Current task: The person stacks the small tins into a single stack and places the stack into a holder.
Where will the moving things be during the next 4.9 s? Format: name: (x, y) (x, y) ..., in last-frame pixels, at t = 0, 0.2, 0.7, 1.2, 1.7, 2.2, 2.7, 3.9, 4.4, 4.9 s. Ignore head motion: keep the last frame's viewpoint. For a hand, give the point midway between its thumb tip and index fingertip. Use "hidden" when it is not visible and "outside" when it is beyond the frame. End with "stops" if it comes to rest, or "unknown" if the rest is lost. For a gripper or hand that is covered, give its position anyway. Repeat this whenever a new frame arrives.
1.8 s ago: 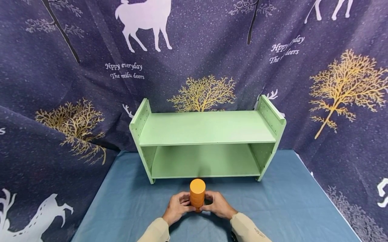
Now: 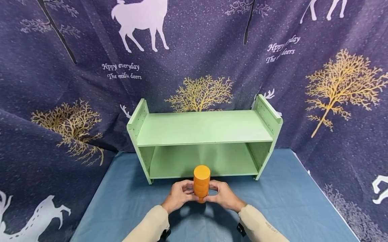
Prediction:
stack of small orange tins: (201, 184) (202, 182) (203, 175) (202, 169) (203, 160) (203, 150) (204, 139) (203, 124) (204, 121) (204, 118)
left hand: (198, 192) (199, 190) (199, 186) (199, 180) (199, 172) (200, 162) (200, 152) (200, 136) (201, 132) (201, 130)
right hand: (201, 194) (201, 191) (203, 187) (203, 181) (203, 172) (205, 162) (205, 151) (205, 137) (205, 133) (205, 130)

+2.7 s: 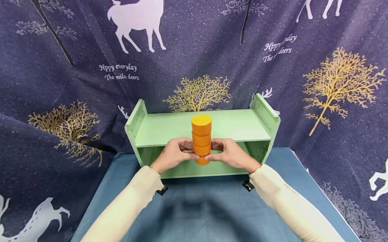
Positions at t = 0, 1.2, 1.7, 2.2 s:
stack of small orange tins: (202, 139) (201, 124) (202, 121) (202, 118)
left hand: (198, 151) (198, 135) (199, 132) (199, 129)
right hand: (204, 151) (203, 136) (203, 133) (203, 130)

